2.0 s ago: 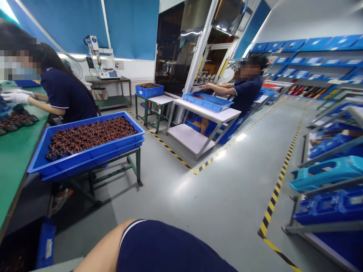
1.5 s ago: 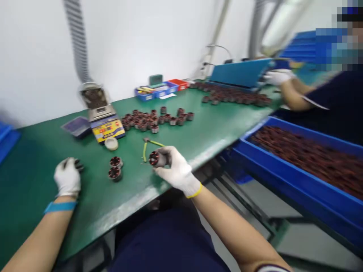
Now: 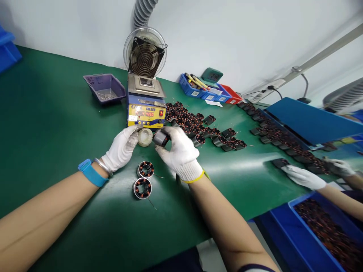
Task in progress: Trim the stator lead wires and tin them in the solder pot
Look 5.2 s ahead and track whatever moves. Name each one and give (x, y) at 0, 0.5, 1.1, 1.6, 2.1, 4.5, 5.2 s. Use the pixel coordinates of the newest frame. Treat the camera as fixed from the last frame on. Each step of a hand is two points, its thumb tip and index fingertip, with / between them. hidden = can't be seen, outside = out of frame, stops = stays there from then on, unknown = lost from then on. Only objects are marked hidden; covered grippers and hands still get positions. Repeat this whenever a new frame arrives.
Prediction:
copper-wound stator: (161, 138) (160, 141) (156, 60) (155, 57) (182, 108) (159, 177) (159, 177)
copper-wound stator: hidden hidden hidden hidden hidden (191, 149) (144, 133)
left hand: (139, 133)/(146, 128) (141, 134)/(148, 132) (137, 130)/(143, 128) (138, 128)/(141, 127) (138, 127)/(139, 126) (141, 133)/(143, 141) (158, 133)/(150, 129)
right hand: (159, 146)/(161, 131) (161, 144)/(155, 135) (157, 77)/(153, 71) (149, 66)/(159, 68) (173, 124)/(173, 117) (196, 158)/(193, 128) (159, 133)/(156, 132)

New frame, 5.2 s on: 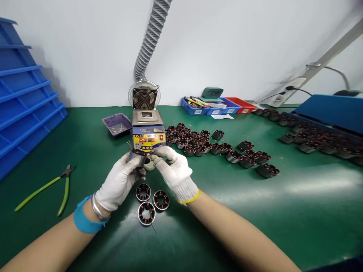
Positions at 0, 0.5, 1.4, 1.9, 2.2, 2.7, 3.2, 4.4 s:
copper-wound stator: (137, 159) (137, 178) (129, 155) (153, 162) (151, 172) (154, 166) (154, 167) (161, 160)
left hand: (145, 158)/(144, 155) (144, 152)/(150, 165) (143, 158)/(127, 143) (133, 173)/(130, 178) (135, 169)/(139, 160) (139, 162)/(136, 169) (121, 145)/(119, 152) (131, 155)/(133, 152)
right hand: (152, 157)/(151, 157) (143, 157)/(142, 159) (143, 168)/(141, 141) (160, 168)/(155, 155) (160, 172)/(151, 162) (160, 172)/(155, 160) (161, 174)/(159, 161) (163, 168)/(167, 153)

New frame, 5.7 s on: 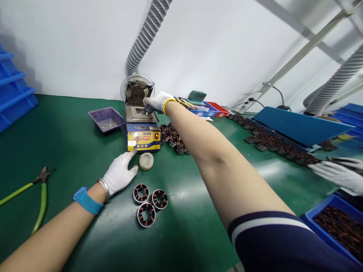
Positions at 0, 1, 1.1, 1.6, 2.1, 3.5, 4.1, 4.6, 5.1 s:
copper-wound stator: (149, 107) (180, 143) (183, 169) (176, 201) stops
copper-wound stator: hidden hidden (243, 170) (244, 169) (180, 172) (170, 178) (150, 155) (159, 169) (160, 178)
left hand: (136, 165)/(135, 151) (137, 163)/(135, 152) (137, 162)/(134, 151) (136, 163)/(133, 152) (153, 173)/(144, 141) (122, 144)/(127, 155) (141, 156)/(133, 141) (137, 165)/(145, 149) (135, 150)/(129, 139)
right hand: (145, 102)/(151, 106) (176, 142)/(177, 137) (178, 178)/(175, 160) (227, 169)/(239, 162) (166, 176)/(165, 169) (160, 158)/(160, 164) (147, 167)/(144, 149) (145, 173)/(138, 152) (153, 178)/(144, 159)

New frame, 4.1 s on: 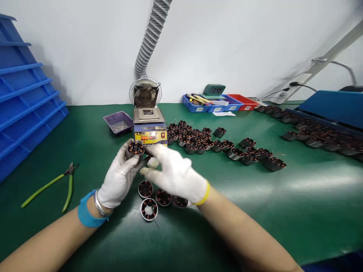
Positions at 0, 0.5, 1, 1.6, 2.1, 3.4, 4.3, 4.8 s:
copper-wound stator: (135, 150) (142, 162) (145, 171) (149, 173) (156, 172) (166, 157) (151, 105) (149, 108)
left hand: (138, 153)/(134, 141) (131, 161)/(144, 147) (129, 147)/(128, 138) (135, 159)/(131, 166) (107, 136)/(106, 143) (139, 164)/(146, 153) (141, 157)/(145, 152) (145, 158)/(146, 153)
right hand: (145, 164)/(144, 148) (145, 169)/(139, 150) (152, 174)/(143, 157) (156, 177)/(146, 160) (160, 178)/(151, 158) (166, 162)/(166, 150) (153, 108)/(152, 101) (146, 102)/(149, 105)

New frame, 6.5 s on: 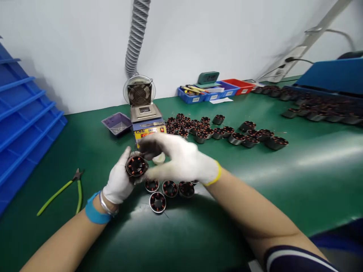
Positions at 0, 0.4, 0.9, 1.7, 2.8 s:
copper-wound stator: (136, 166) (143, 176) (156, 175) (146, 159) (153, 150)
left hand: (131, 144)/(145, 152) (142, 149)/(152, 158) (151, 156)/(158, 169) (144, 163)/(133, 139) (138, 169)/(130, 170)
right hand: (141, 168)/(138, 147) (144, 156)/(143, 157) (149, 161)/(148, 164) (154, 160)/(139, 149) (157, 153)/(148, 141)

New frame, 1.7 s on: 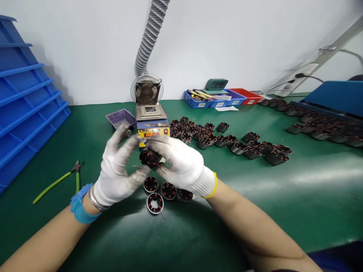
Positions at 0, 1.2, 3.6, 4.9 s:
copper-wound stator: (150, 158) (160, 150) (155, 96) hidden
left hand: (149, 162)/(140, 136) (142, 167)/(133, 168) (146, 154)/(146, 152) (145, 155)/(144, 152)
right hand: (158, 160)/(145, 148) (163, 154)/(155, 140) (154, 100)/(153, 93) unknown

